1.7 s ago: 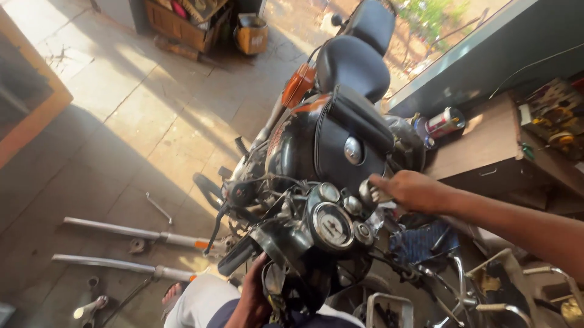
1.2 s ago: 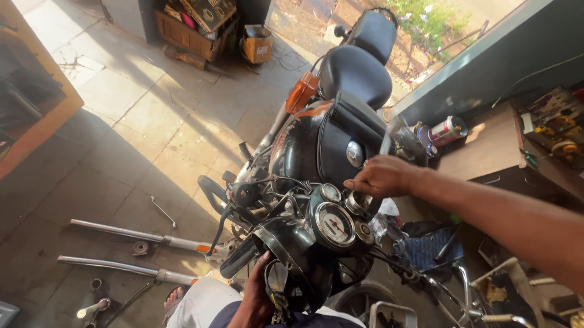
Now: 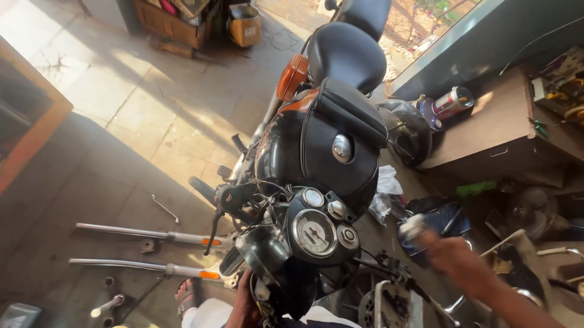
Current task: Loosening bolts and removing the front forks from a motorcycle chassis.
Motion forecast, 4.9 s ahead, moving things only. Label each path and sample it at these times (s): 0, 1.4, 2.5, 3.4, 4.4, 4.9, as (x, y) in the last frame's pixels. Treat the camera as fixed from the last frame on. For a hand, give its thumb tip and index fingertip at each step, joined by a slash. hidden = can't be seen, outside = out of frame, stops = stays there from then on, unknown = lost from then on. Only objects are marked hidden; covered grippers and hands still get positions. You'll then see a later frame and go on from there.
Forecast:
large chrome ring spanner: (431, 241) outside outside outside outside outside
black headlight housing with speedometer and fork covers: (294, 255) (300, 283) outside (315, 300) (312, 295) (312, 295)
left hand: (255, 263)/(274, 262) (255, 201)/(268, 208) (266, 234)/(262, 222) (246, 200)/(263, 211) (208, 268)/(199, 263) outside/(223, 325)
right hand: (441, 246)/(449, 264) outside outside outside outside outside

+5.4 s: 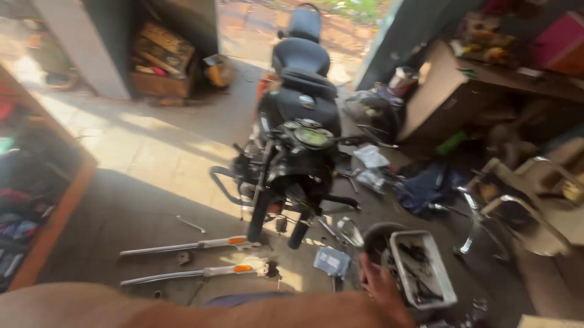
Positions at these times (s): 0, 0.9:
large chrome ring spanner: (362, 252) (401, 282)
right hand: (374, 267)/(379, 290) (406, 285)/(413, 312)

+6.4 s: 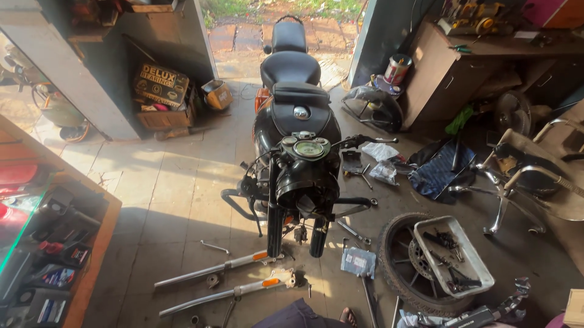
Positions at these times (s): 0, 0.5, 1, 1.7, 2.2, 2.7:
large chrome ring spanner: hidden hidden (403, 237) (363, 139) (368, 130) (375, 149)
black headlight housing with speedometer and fork covers: (307, 178) (307, 178) (304, 183) (312, 185) stops
left hand: (219, 327)/(216, 324) (268, 212)/(254, 188) (318, 186)/(306, 156) (329, 196)/(310, 153) stops

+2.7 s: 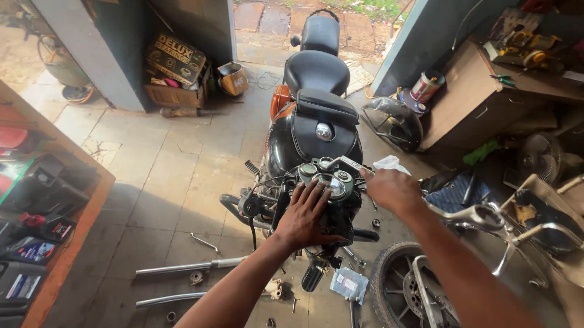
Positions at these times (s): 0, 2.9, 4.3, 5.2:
black headlight housing with speedometer and fork covers: (319, 214) (328, 175) (319, 184) (318, 207)
left hand: (342, 241)/(328, 187) (287, 272)/(273, 260) (284, 264)/(274, 247) (282, 275)/(275, 258)
right hand: (363, 170)/(381, 182) (350, 252)/(345, 237) (315, 254)/(329, 235) (319, 277)/(327, 260)

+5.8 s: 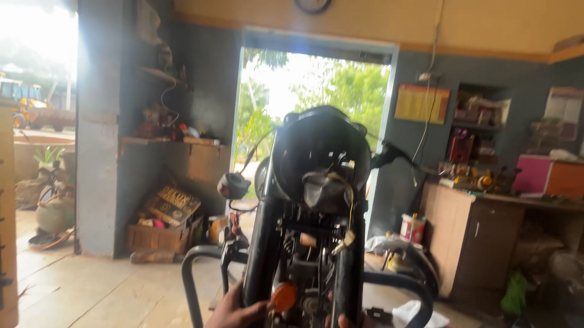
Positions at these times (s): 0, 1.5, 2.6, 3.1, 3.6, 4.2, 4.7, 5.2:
black headlight housing with speedometer and fork covers: (319, 164) (328, 177) (325, 204) (331, 218) stops
left hand: (267, 302)/(259, 275) (277, 303)/(270, 283) (279, 312)/(268, 288) (238, 284)/(258, 295) (204, 294)/(221, 303) outside outside outside
right hand: (343, 306)/(341, 290) (346, 320)/(344, 308) (461, 302)/(439, 310) (452, 296)/(439, 304) (453, 298)/(440, 306) (452, 300)/(440, 308) (449, 297)/(437, 308) (446, 300)/(433, 311)

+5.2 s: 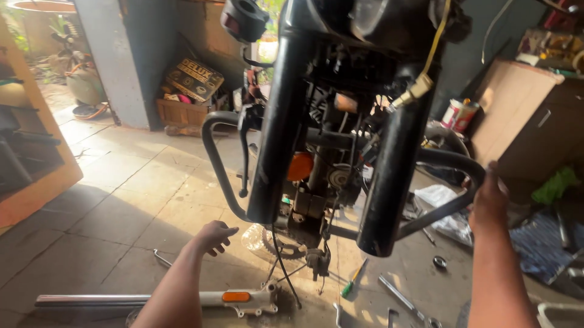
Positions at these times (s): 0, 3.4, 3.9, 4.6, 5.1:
right hand: (494, 163)/(471, 174) (472, 154)/(452, 158) (472, 154)/(452, 160) (478, 153)/(456, 158) (476, 142)/(465, 155)

